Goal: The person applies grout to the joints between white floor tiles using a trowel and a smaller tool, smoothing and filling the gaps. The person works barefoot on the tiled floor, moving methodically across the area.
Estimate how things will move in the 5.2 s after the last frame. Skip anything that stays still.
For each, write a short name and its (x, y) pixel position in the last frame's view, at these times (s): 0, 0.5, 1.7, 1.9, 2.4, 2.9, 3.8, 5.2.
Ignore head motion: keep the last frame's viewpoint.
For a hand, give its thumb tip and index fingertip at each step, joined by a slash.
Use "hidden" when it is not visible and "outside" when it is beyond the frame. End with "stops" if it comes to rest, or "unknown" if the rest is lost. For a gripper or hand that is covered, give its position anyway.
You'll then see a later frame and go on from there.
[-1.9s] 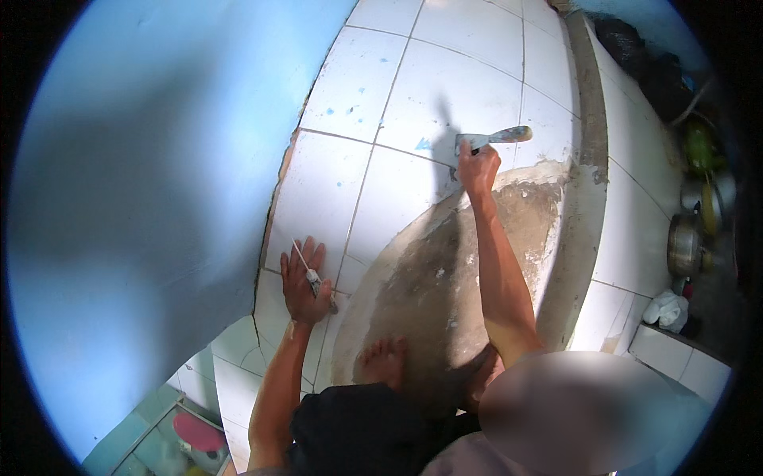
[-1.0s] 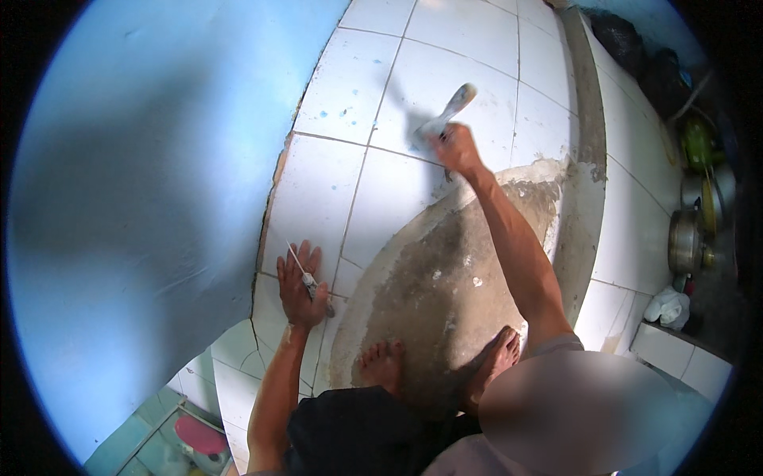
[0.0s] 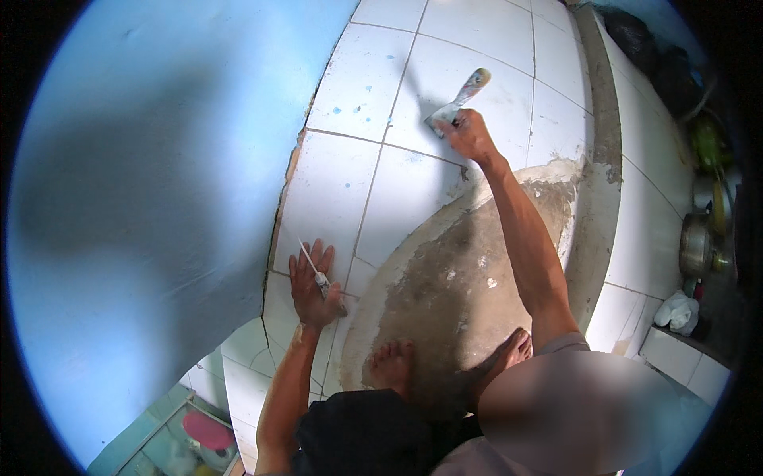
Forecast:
paint-stained putty knife: (458, 102) (490, 127) (573, 138) (577, 135) (554, 112) (565, 116) (538, 83) (500, 96)
left hand: (336, 285)/(328, 250) (334, 284)/(326, 249) (325, 284)/(320, 251) (328, 281)/(324, 249) (324, 285)/(316, 253) (326, 281)/(311, 247) (329, 284)/(320, 251) (329, 283)/(324, 248)
right hand: (431, 124)/(436, 127) (462, 136)/(470, 143) (547, 132)/(546, 145) (547, 129)/(550, 141) (533, 116)/(540, 124) (544, 114)/(546, 123) (514, 89)/(521, 100) (476, 108)/(480, 115)

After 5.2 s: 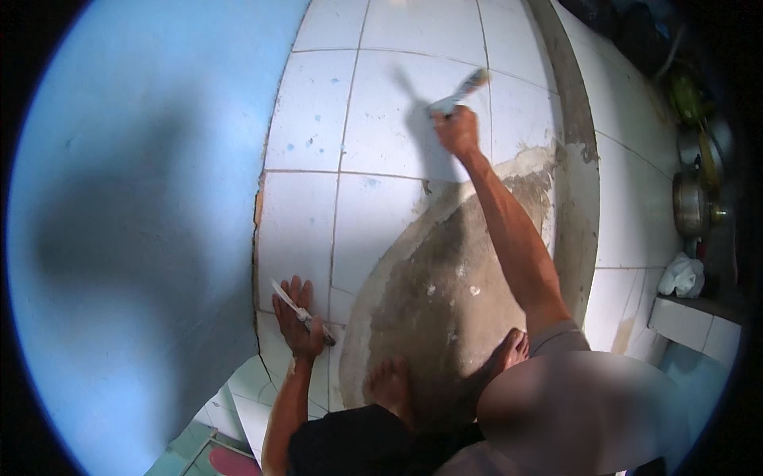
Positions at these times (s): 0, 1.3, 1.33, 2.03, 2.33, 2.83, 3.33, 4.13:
paint-stained putty knife: (457, 96) (404, 87) (415, 83) (384, 100) (390, 105) (383, 129) (462, 94) (476, 126)
right hand: (434, 114)/(440, 120) (381, 115)/(393, 122) (382, 113)/(393, 121) (363, 133)/(376, 137) (360, 137)/(373, 140) (376, 142)/(389, 142) (425, 114)/(437, 125) (440, 139)/(451, 151)

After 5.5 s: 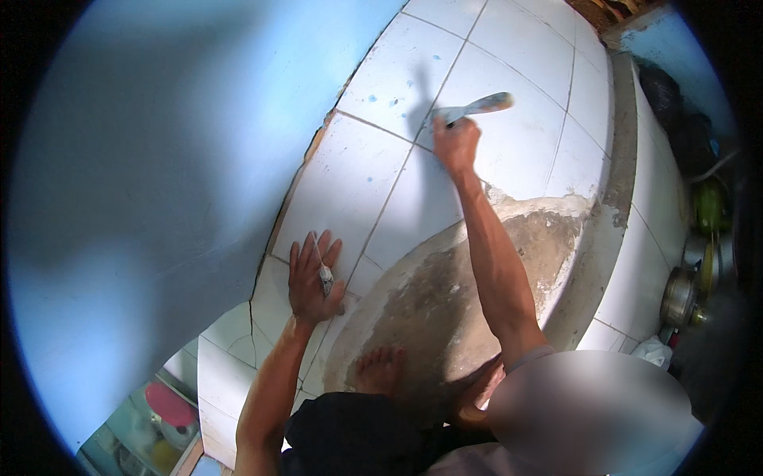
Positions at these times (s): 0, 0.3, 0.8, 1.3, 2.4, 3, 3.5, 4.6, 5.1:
paint-stained putty knife: (469, 109) (469, 106) (453, 110) (453, 91) (438, 86) (421, 118) (426, 126) (445, 149) (509, 170)
right hand: (439, 117)/(444, 129) (437, 118)/(445, 129) (437, 120)/(448, 128) (424, 110)/(431, 115) (408, 113)/(414, 112) (404, 141)/(410, 143) (392, 158)/(396, 161) (423, 160)/(431, 174) (465, 176)/(461, 185)

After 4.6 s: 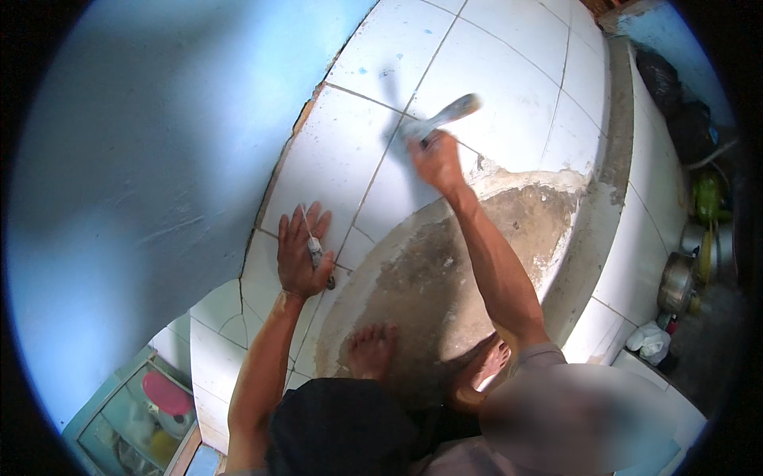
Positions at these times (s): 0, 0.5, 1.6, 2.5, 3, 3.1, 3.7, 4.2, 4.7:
paint-stained putty knife: (435, 121) (501, 143) (498, 166) (397, 185) (435, 94) (428, 91) (385, 129) (416, 94) (383, 141)
right hand: (413, 133)/(421, 147) (457, 148)/(452, 158) (462, 176)/(461, 186) (382, 191)/(387, 190) (404, 110)/(408, 109) (400, 109)/(405, 110) (367, 144)/(377, 144) (391, 127)/(390, 122) (376, 153)/(378, 146)

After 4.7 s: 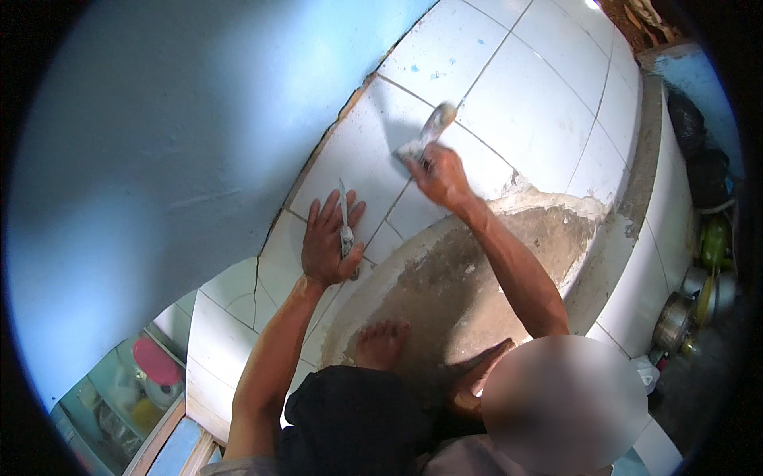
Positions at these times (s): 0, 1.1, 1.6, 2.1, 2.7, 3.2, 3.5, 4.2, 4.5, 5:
paint-stained putty knife: (424, 139) (454, 121) (384, 174) (470, 124) (459, 94) (439, 88) (438, 79) (415, 67) (411, 68) (405, 79)
small pointed knife: (346, 228) (332, 237) (332, 265) (331, 265) (333, 270) stops
left hand: (360, 244)/(361, 205) (354, 252)/(349, 210) (349, 275)/(346, 235) stops
right hand: (415, 149)/(418, 143) (416, 139)/(423, 145) (376, 176)/(388, 178) (429, 139)/(433, 144) (418, 112)/(429, 120) (405, 106)/(415, 109) (400, 100)/(411, 104) (392, 89)/(403, 94) (391, 87)/(402, 91) (385, 96)/(395, 98)

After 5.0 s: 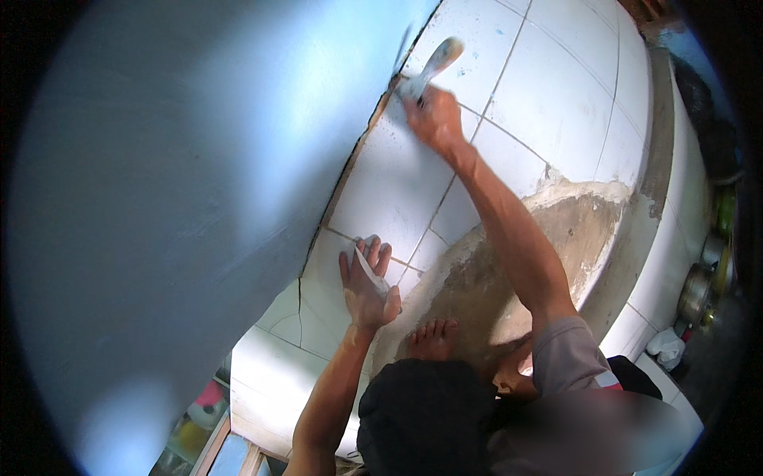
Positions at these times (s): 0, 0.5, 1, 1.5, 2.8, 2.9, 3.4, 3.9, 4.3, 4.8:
paint-stained putty knife: (424, 77) (428, 67) (412, 95) (394, 124) (398, 147) (417, 116) (403, 129) (394, 142) (386, 151) (402, 164)
small pointed knife: (378, 282) (377, 276) (378, 278) (377, 278) (376, 281) (377, 281) (380, 275) (381, 273) (348, 283) (357, 278)
left hand: (398, 285)/(384, 247) (399, 282)/(384, 244) (399, 283)/(384, 244) (399, 283)/(385, 244) (398, 287)/(385, 248) (397, 283)/(384, 245) (397, 283)/(385, 245) (396, 283)/(387, 243) (372, 277)/(353, 241) (375, 274)/(355, 242)
right hand: (406, 97)/(416, 98) (406, 98)/(417, 101) (394, 123)/(405, 121) (382, 145)/(394, 145) (399, 147)/(408, 149) (404, 133)/(413, 137) (384, 159)/(394, 153) (368, 169)/(380, 167) (365, 183)/(377, 182) (386, 189)/(390, 180)

